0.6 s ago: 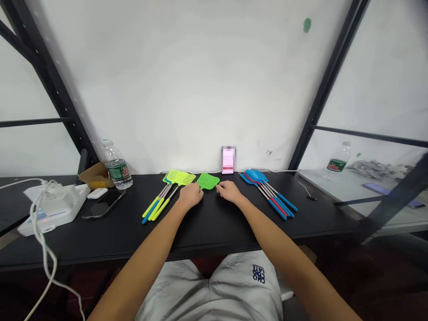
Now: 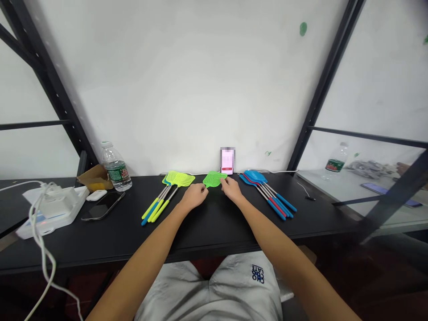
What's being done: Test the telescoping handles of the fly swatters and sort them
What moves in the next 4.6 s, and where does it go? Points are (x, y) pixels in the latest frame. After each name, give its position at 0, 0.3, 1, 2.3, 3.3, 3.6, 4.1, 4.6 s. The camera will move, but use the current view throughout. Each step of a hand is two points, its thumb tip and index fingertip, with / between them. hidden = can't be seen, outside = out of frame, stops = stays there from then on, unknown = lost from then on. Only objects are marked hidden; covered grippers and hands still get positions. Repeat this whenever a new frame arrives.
green fly swatter head: (214, 179) (218, 181) (220, 178) (222, 171) (229, 183) (225, 187) (224, 188) (231, 188)
left hand: (206, 190)/(204, 195) (209, 190)/(206, 197) (213, 188)/(205, 199) (215, 182)/(207, 194) (211, 191)/(203, 200) (210, 193)/(204, 200) (210, 194)/(205, 200) (212, 191)/(207, 196)
right hand: (222, 179)/(222, 185) (223, 176)/(223, 181) (227, 173)/(229, 177) (231, 167)/(230, 171) (234, 177)/(235, 179) (232, 185)/(234, 182) (234, 183)/(235, 181) (212, 185)/(216, 193)

